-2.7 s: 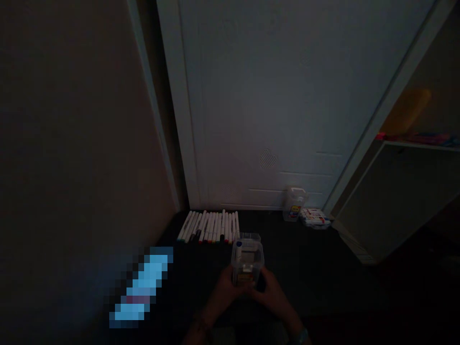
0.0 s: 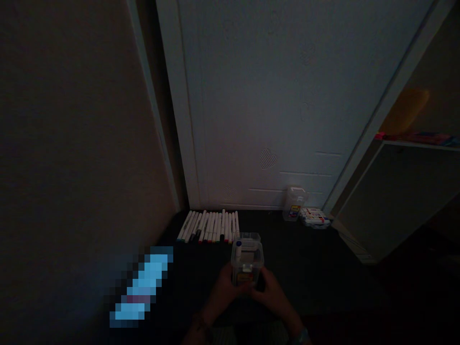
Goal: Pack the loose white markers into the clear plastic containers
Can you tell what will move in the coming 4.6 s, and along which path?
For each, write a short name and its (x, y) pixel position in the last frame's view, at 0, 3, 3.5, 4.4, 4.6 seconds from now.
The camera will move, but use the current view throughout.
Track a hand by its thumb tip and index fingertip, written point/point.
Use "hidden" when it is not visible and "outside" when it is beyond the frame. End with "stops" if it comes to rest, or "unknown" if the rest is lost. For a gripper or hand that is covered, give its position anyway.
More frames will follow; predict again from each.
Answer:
white marker with light blue ends: (237, 224) hidden (258, 225) (262, 232) (268, 236)

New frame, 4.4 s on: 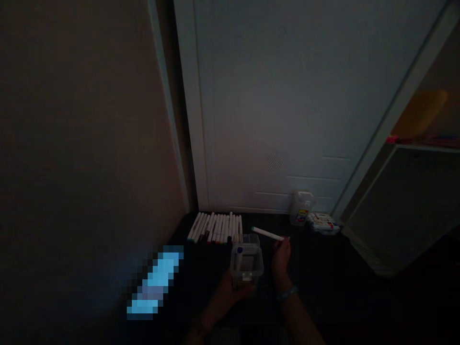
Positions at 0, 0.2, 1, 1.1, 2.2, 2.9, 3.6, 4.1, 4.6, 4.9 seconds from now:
right hand: (288, 237)/(280, 242) (285, 233)/(280, 241) (275, 232)/(273, 233) stops

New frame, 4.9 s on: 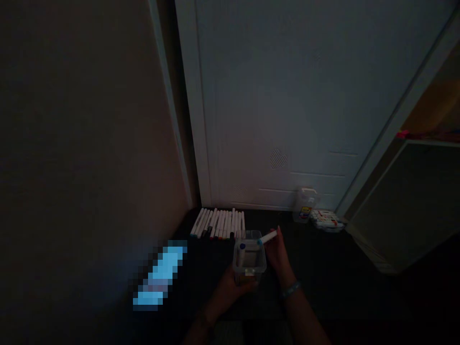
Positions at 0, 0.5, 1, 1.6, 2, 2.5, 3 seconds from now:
white marker with light blue ends: (267, 237) (267, 237) (267, 237) (269, 236) (258, 244) hidden hidden
right hand: (277, 229)/(273, 231) (278, 229)/(273, 231) (277, 229)/(272, 232) (286, 224)/(280, 227) (268, 225)/(264, 228) (246, 247)/(242, 237) (259, 239)/(251, 231)

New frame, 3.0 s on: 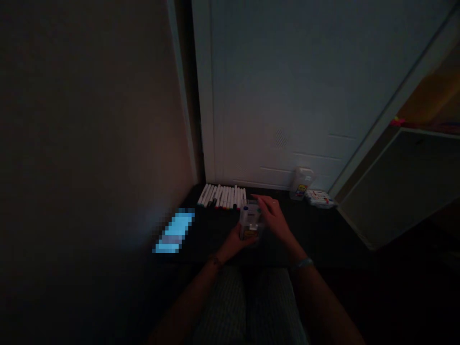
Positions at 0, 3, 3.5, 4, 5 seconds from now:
white marker with pink ends: (244, 196) (244, 196) hidden hidden (263, 198)

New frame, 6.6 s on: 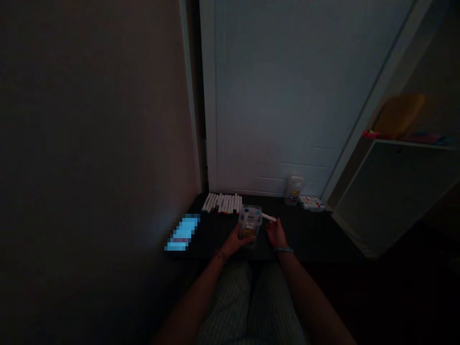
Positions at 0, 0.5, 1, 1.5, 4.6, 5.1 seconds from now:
white marker with pink ends: (267, 217) (268, 219) (268, 219) (264, 221) (256, 218) hidden
left hand: (253, 238)/(249, 224) (257, 245)/(252, 226) (258, 248)/(254, 228) (256, 247)/(248, 221) (260, 248)/(254, 229) unknown
right hand: (278, 216)/(273, 218) (279, 216)/(272, 220) (280, 215)/(270, 219) (279, 215)/(269, 222) (280, 214)/(274, 213) (263, 230)/(262, 229)

